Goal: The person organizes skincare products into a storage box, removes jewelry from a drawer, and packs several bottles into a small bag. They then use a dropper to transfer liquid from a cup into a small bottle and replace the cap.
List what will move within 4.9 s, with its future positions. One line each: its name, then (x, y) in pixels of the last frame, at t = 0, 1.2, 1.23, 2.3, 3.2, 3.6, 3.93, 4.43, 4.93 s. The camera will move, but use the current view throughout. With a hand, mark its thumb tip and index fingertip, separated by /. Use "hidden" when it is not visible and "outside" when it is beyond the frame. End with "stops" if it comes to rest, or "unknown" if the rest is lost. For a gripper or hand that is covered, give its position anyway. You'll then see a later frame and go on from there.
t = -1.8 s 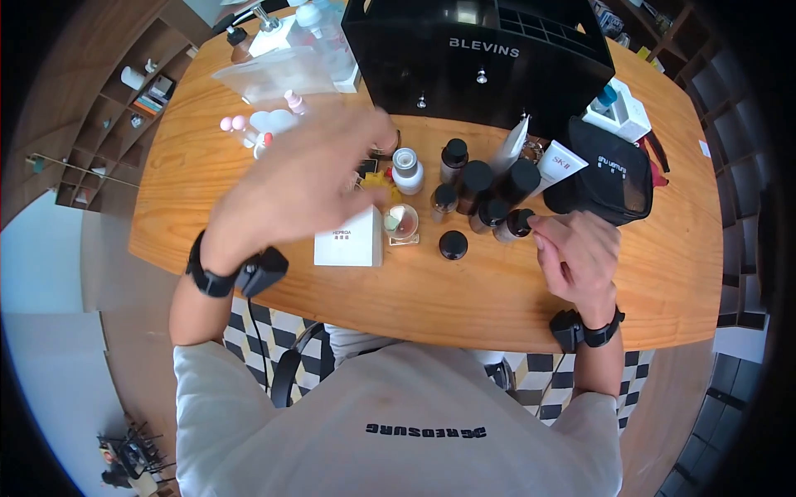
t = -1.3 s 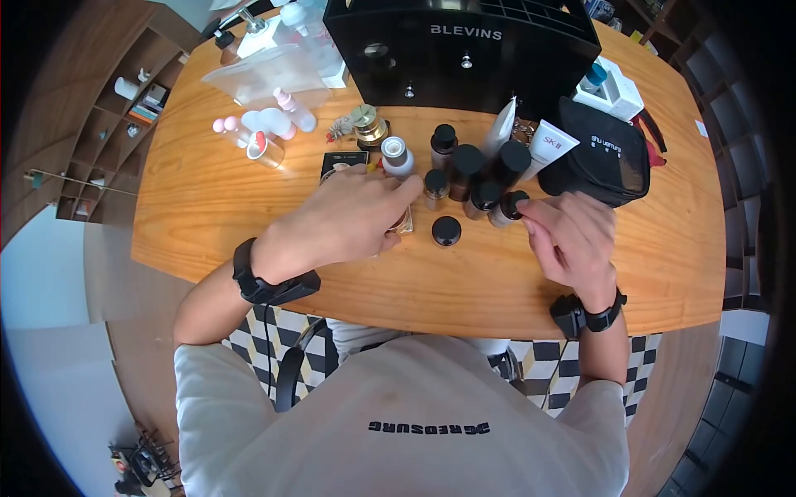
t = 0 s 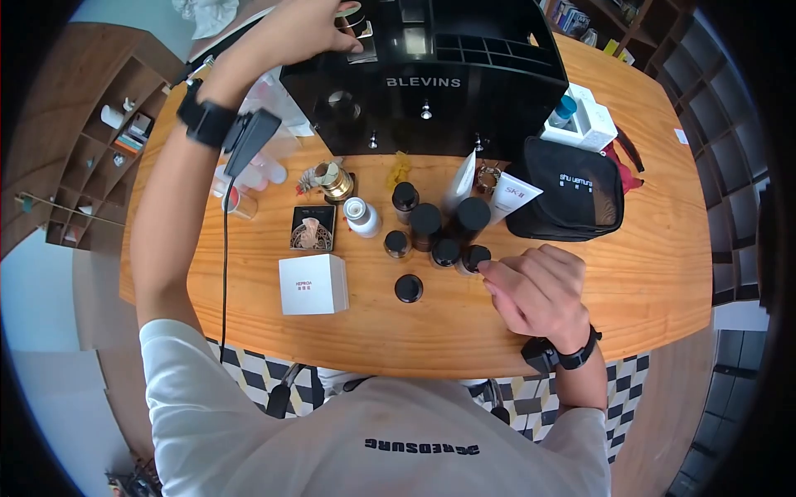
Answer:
square glass jar with gold lid: (356, 30) (366, 12) stops
left hand: (355, 37)/outside (356, 12)/outside (356, 17)/(342, 2) (357, 27)/outside (333, 12)/outside (328, 196)/(343, 162) (331, 204)/(348, 171) (316, 215)/(307, 169) (344, 203)/(349, 176)
right hand: (493, 273)/(490, 266) (485, 269)/(485, 261) (485, 269)/(485, 262) (483, 273)/(481, 265) (483, 273)/(480, 267) (481, 279)/(479, 274) stops

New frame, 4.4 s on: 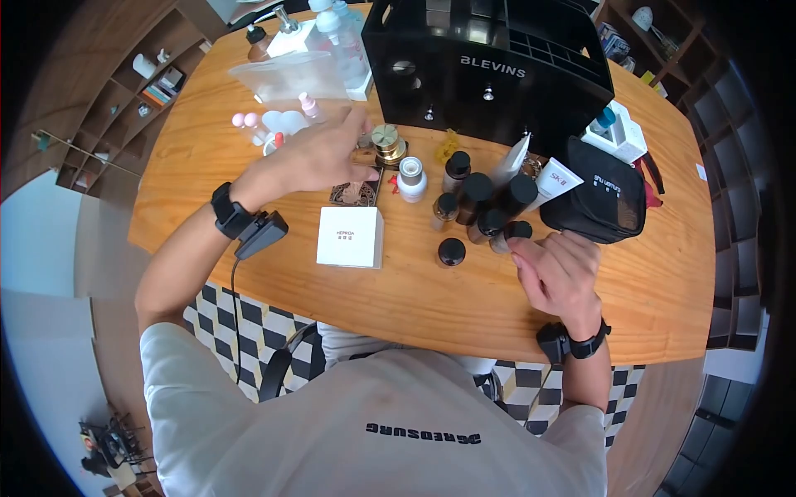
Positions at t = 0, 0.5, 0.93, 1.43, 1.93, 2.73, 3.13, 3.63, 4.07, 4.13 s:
frosted bottle with black cap: (455, 173) (455, 173) (455, 173) (457, 171) (434, 38) outside stops
left hand: (367, 171)/(366, 125) (394, 166)/(403, 141) (390, 161)/(403, 140) (440, 159)/(464, 143) (428, 16)/(434, 5) outside outside (390, 114)/(417, 86) (385, 166)/(413, 135) (385, 166)/(411, 134)

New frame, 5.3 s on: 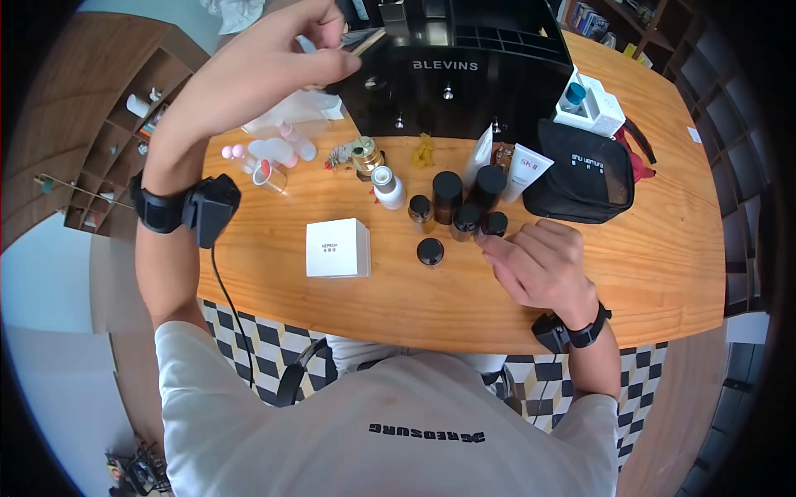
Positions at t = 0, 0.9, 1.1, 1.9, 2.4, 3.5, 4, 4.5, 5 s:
black patterned square compact: (361, 42) (429, 31) hidden hidden hidden hidden hidden hidden hidden
white box with red label: (337, 248) (337, 248) (337, 248) (327, 161) outside (415, 14) (420, 16) stops
left hand: (340, 63)/(331, 47) (423, 29)/(406, 15) (399, 108)/(357, 85) (319, 192)/(301, 137) (398, 1)/outside (404, 9)/(396, 1) (393, 16)/outside (362, 173)/(376, 145) (359, 178)/(373, 136)

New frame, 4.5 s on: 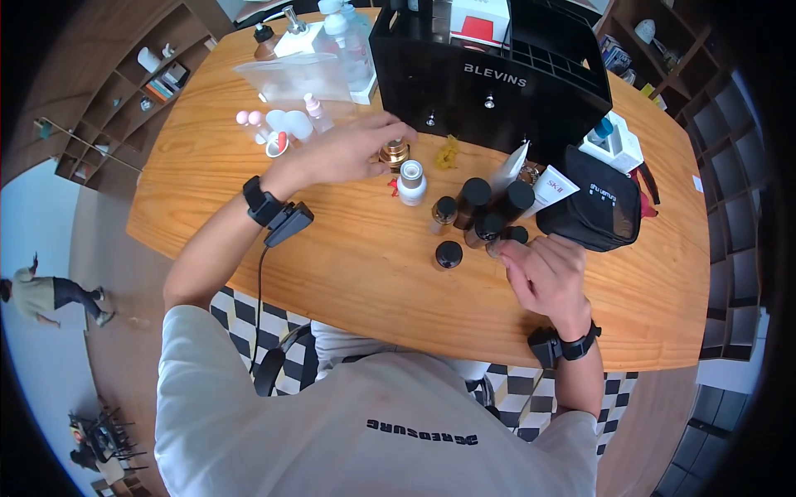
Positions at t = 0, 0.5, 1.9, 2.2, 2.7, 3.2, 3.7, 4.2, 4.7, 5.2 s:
round gold jar: (394, 152) (393, 146) (409, 15) (406, 22) (404, 26) (388, 16) (393, 24) stops
white SK-II tube: (551, 189) (551, 189) (551, 189) (551, 189) (551, 189) (551, 189) (551, 189) (551, 189) (565, 176) (534, 5)
grey and red flower ornament: (373, 140) (373, 140) (373, 140) (373, 140) (373, 140) (373, 140) (379, 138) (392, 159) stops
left hand: (388, 164)/(408, 138) (384, 168)/(407, 129) (420, 33)/(413, 24) (418, 23)/(415, 22) (434, 41)/(418, 29) (404, 41)/(411, 8) (376, 143)/(375, 126) (393, 173)/(400, 153) stops
right hand: (508, 252)/(509, 250) (508, 256)/(509, 253) (510, 260)/(509, 252) (508, 257)/(508, 249) (506, 256)/(508, 249) (507, 255)/(508, 250) (513, 257)/(512, 251) (568, 210)/(575, 191) (582, 169)/(592, 163) outside

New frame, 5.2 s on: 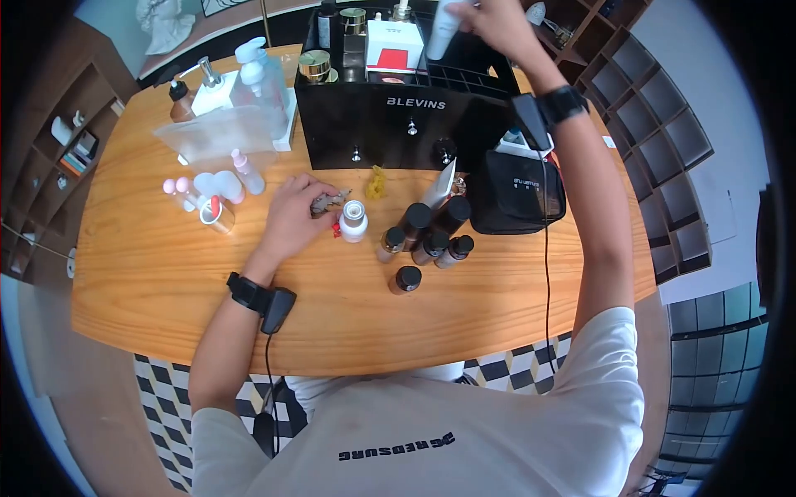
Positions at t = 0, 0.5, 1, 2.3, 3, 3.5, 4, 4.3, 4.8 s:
white cream tube: (442, 184) (442, 184) (441, 185) (436, 34) (439, 54) (439, 54) (439, 54) (439, 54) hidden
left hand: (335, 214)/(331, 195) (327, 213)/(331, 194) (328, 213)/(331, 194) (334, 214)/(331, 195) (332, 215)/(333, 194) (328, 216)/(331, 195) (332, 221)/(344, 196) (335, 219)/(354, 191) (341, 220)/(366, 199)
right hand: (457, 5)/(466, 7) (437, 20)/outside (461, 172)/(436, 157) (442, 26)/(452, 11) (462, 219)/(450, 195) (456, 220)/(444, 199) (459, 222)/(456, 203) (512, 175)/(513, 162) (502, 197)/(490, 183)

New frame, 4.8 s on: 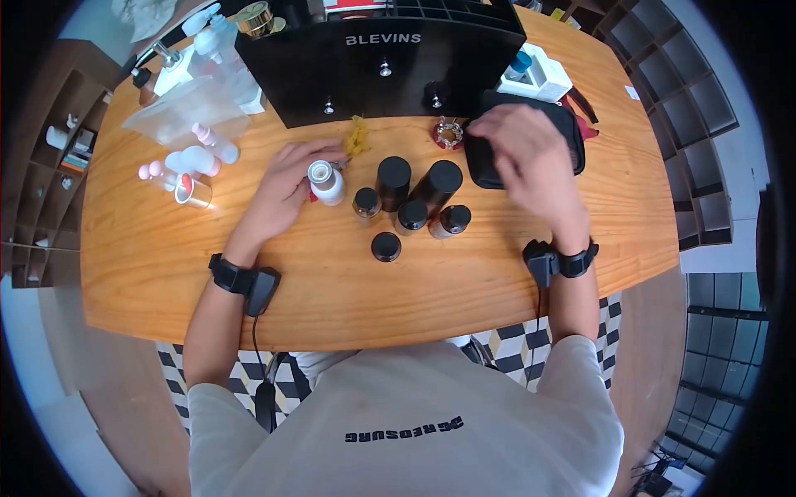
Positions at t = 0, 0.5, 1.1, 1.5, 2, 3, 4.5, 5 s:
white bottle with silver cap: (326, 181) (326, 181) (326, 181) (332, 188) (338, 206) (337, 209) (331, 229) (331, 229)
small amber bottle with black cap: (366, 204) (366, 204) (366, 204) (366, 204) (368, 207) (366, 213) (358, 245) (358, 245)
tall dark bottle with black cap: (393, 181) (393, 181) (393, 181) (393, 181) (392, 181) (389, 184) (376, 215) (376, 215)
tall dark bottle with black cap: (438, 185) (438, 185) (438, 185) (436, 184) (437, 185) (434, 196) (423, 222) (423, 222)
small brown bottle with black cap: (410, 217) (410, 217) (410, 217) (410, 217) (408, 219) (402, 223) (390, 248) (390, 248)
small labelled bottle with black cap: (450, 222) (450, 222) (450, 222) (451, 222) (449, 223) (440, 232) (428, 260) (428, 260)
short dark bottle with black cap: (386, 247) (386, 247) (386, 247) (386, 247) (386, 247) (383, 247) (372, 273) (372, 273)
gold and red bracelet: (448, 133) (445, 130) (434, 150) (422, 150) (414, 155) (396, 141) (386, 177) (386, 177)
yellow flower ornament: (356, 137) (356, 137) (356, 137) (376, 144) (379, 154) (369, 141) (357, 175) (357, 175)
grey and red flower ornament: hidden hidden (341, 167) hidden hidden (362, 177) (334, 202) (334, 202)
left hand: (315, 182)/(340, 156) (324, 179)/(352, 150) (328, 172)/(349, 152) (345, 169)/(369, 142) (349, 185)/(368, 167) (303, 182)/(382, 159) (278, 161)/(341, 168) (284, 161)/(343, 166)
right hand: (503, 147)/(486, 130) (470, 179)/(442, 147) (449, 193)/(431, 157) (432, 195)/(411, 156) (434, 196)/(405, 165) (471, 161)/(393, 160) (430, 129)/(444, 98) (427, 129)/(429, 100)

